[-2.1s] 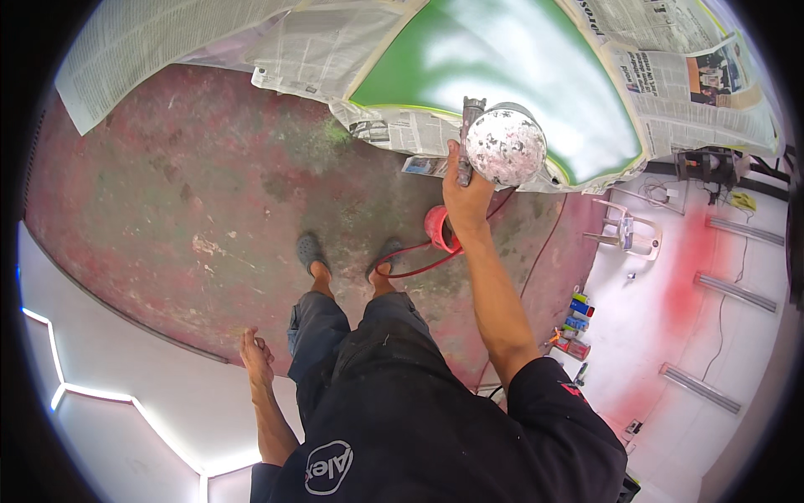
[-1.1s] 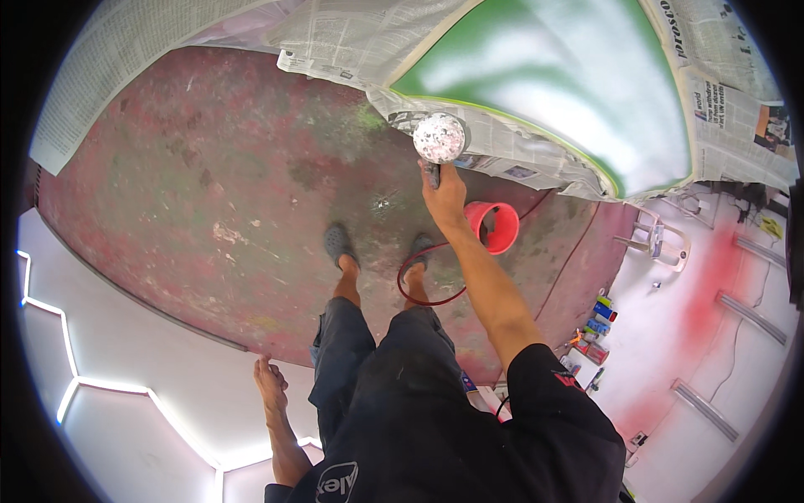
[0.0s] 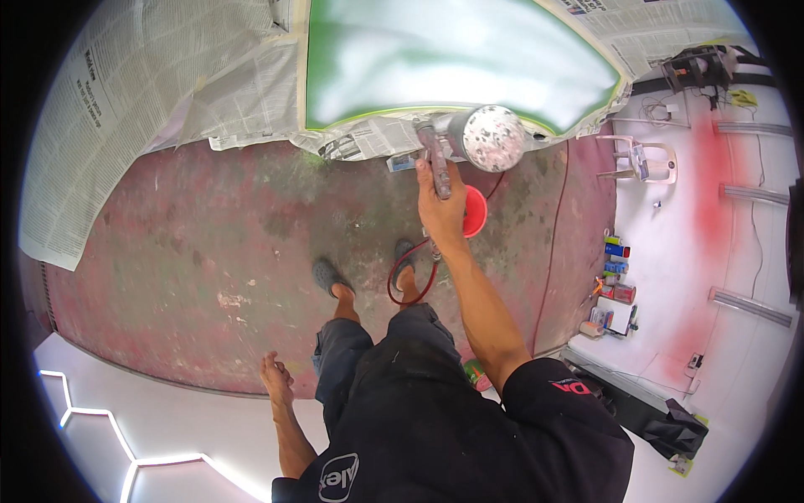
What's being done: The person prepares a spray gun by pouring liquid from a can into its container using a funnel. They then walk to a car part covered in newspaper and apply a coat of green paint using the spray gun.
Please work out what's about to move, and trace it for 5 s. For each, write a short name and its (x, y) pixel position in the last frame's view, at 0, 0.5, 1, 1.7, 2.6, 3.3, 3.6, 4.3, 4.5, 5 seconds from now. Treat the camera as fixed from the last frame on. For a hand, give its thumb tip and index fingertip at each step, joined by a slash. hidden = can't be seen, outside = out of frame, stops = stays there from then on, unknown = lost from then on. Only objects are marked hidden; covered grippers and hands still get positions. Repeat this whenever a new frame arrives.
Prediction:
paint spray gun with paint-flecked cup: (459, 146) (419, 165) (368, 165) (524, 165) (575, 173) (604, 171) (618, 168) (637, 156) stops
left hand: (268, 354)/(275, 353) (268, 360)/(273, 359) (268, 368)/(274, 367) (274, 338)/(278, 337) (326, 314)/(328, 316) (344, 303)/(343, 308) (349, 298)/(349, 302) (344, 316)/(343, 317) stops
right hand: (420, 166)/(426, 165) (399, 187)/(406, 173) (370, 195)/(377, 177) (496, 168)/(492, 171) (562, 171)/(550, 172) (593, 173)/(583, 175) (611, 173)/(595, 176) (629, 154)/(614, 162) (636, 153)/(619, 159) (631, 150)/(618, 153)

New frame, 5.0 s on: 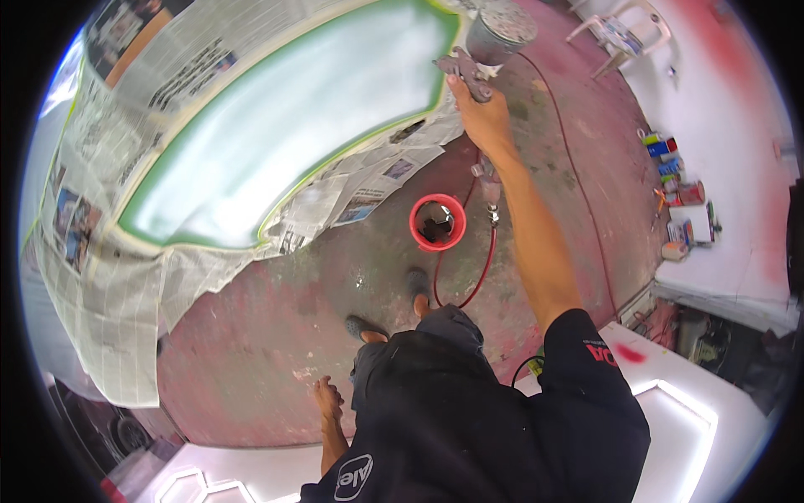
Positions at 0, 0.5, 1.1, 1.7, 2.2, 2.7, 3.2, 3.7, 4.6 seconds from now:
paint spray gun with paint-flecked cup: (477, 62) (398, 106) (316, 155) (242, 226) (233, 241) (224, 258) (203, 252) (232, 210) (224, 173)
left hand: (324, 378)/(329, 378) (332, 383)/(337, 382) (332, 394)/(336, 392) (329, 415)/(334, 413) (333, 418)/(339, 416) (336, 421)/(341, 418) (332, 413)/(336, 411) (323, 407)/(328, 405) (320, 403)/(324, 401)
right hand: (450, 81)/(455, 92) (377, 138)/(388, 139) (299, 194)/(318, 191) (239, 261)/(258, 260) (232, 273)/(248, 268) (233, 285)/(249, 277) (209, 285)/(222, 269) (222, 243)/(242, 241) (212, 211)/(233, 212)

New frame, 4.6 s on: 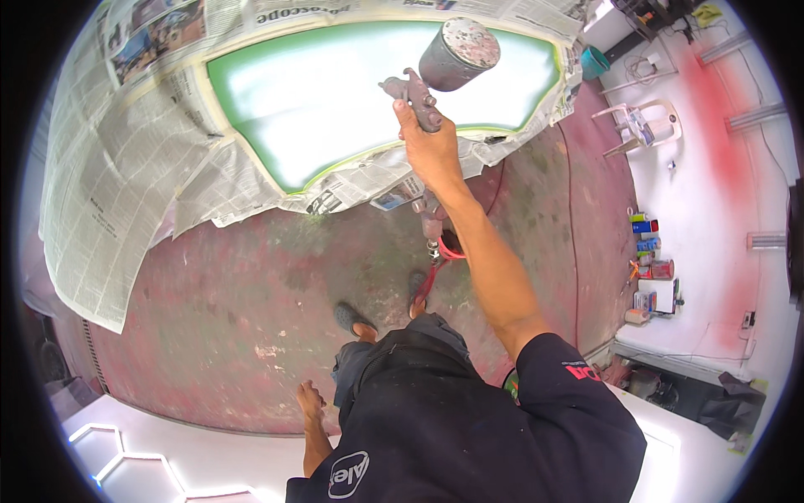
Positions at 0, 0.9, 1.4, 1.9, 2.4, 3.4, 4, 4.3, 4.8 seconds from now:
paint spray gun with paint-flecked cup: (432, 82) (349, 73) (339, 47) (338, 29) (492, 37) (603, 80) (607, 98) (605, 100) (596, 117)
left hand: (307, 383)/(311, 381) (316, 392)/(320, 392) (316, 383)/(320, 382) (321, 389)/(324, 387) (316, 376)/(320, 376) (334, 361)/(337, 363) stops
right hand: (397, 103)/(396, 121) (313, 97)/(319, 120) (304, 59)/(319, 92) (305, 39)/(323, 73) (468, 34)/(464, 66) (590, 70)/(579, 85) (596, 88)/(585, 101) (594, 92)/(584, 106) (585, 117)/(577, 133)

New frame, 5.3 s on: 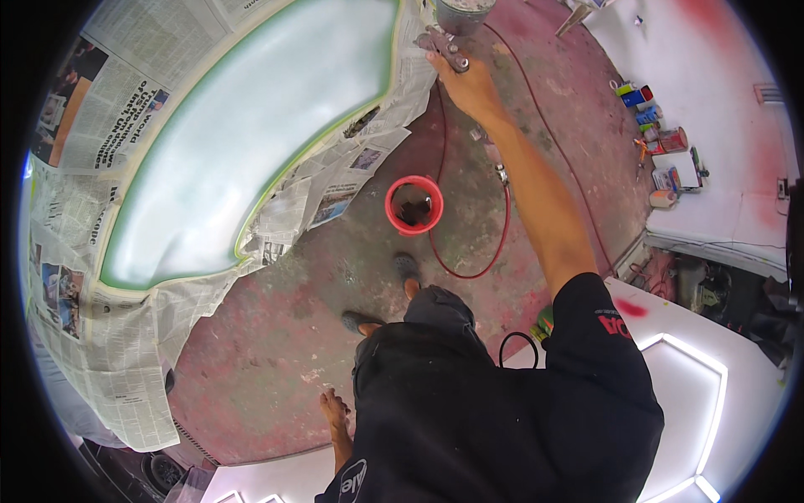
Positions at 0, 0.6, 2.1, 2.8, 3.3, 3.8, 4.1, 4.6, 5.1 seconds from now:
paint spray gun with paint-flecked cup: (452, 36) (484, 49) (467, 54) (455, 69) (461, 36) (441, 95) (439, 109) (424, 131) (351, 195)
left hand: (328, 388)/(333, 391) (319, 339)/(319, 343) (337, 401)/(338, 405) (337, 399)/(339, 403) (338, 398)/(340, 402) (339, 400)/(340, 404) (338, 402)/(340, 405) (346, 408)/(348, 411) (353, 412)/(356, 414)
right hand: (432, 57)/(442, 66) (439, 61)/(460, 66) (442, 71)/(445, 78) (436, 97)/(443, 94) (440, 62)/(450, 63) (427, 124)/(436, 123) (418, 135)/(425, 134) (397, 152)/(405, 137) (332, 220)/(336, 211)

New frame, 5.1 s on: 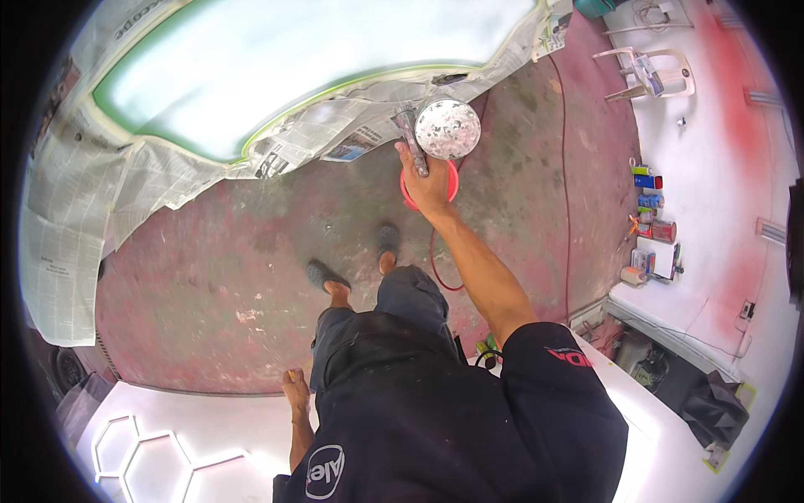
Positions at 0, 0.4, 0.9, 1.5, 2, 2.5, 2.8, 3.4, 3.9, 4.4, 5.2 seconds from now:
paint spray gun with paint-flecked cup: (430, 133) (363, 158) (310, 178) (268, 188) (262, 188) (353, 165) (383, 162) (276, 155) (392, 100) (243, 128) (177, 144)
left hand: (298, 368)/(299, 372) (289, 376)/(291, 379) (288, 390)/(291, 391) (287, 401)/(291, 404) (274, 387)/(278, 390) (273, 366)/(276, 369) (275, 371)/(277, 374) (285, 376)/(288, 379) (281, 362)/(283, 364) (290, 374)/(292, 374) (293, 367)/(294, 369)
right hand: (399, 147)/(404, 141) (336, 176)/(344, 167) (295, 197)/(300, 192) (263, 207)/(269, 197) (248, 218)/(258, 205) (315, 198)/(326, 183) (332, 183)/(348, 171) (254, 199)/(267, 190) (335, 128)/(351, 130) (223, 172)/(244, 168) (180, 193)/(205, 183)

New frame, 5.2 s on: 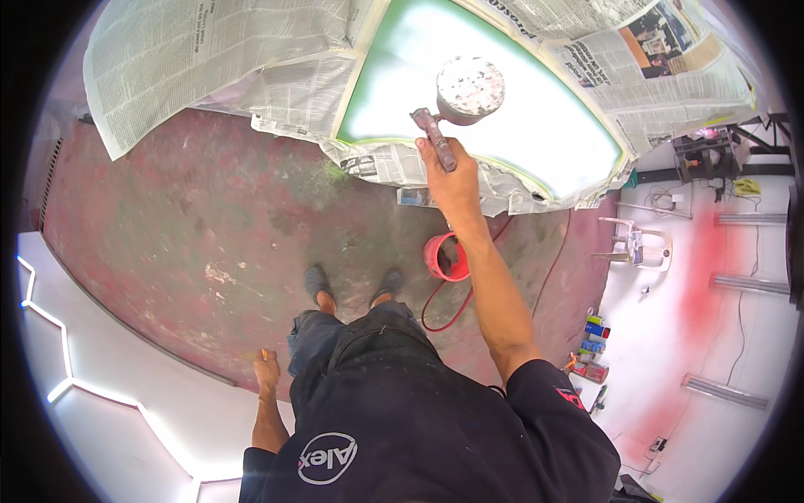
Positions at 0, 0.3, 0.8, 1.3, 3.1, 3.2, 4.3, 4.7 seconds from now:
paint spray gun with paint-flecked cup: (452, 112) (465, 77) (403, 30) (415, 36) (361, 169) (364, 165) (587, 182) (589, 167)
left hand: (272, 351)/(268, 353) (275, 350)/(273, 351) (256, 341)/(257, 343) (264, 346)/(265, 349) (256, 367)/(257, 371) (255, 361)/(256, 365) (269, 299)/(264, 305) (278, 285)/(273, 290)
right hand: (421, 141)/(430, 151) (429, 109)/(445, 112) (372, 65)/(404, 69) (379, 71)/(404, 87) (350, 186)/(360, 182) (354, 185)/(365, 181) (565, 180)/(552, 182) (573, 169)/(554, 173)

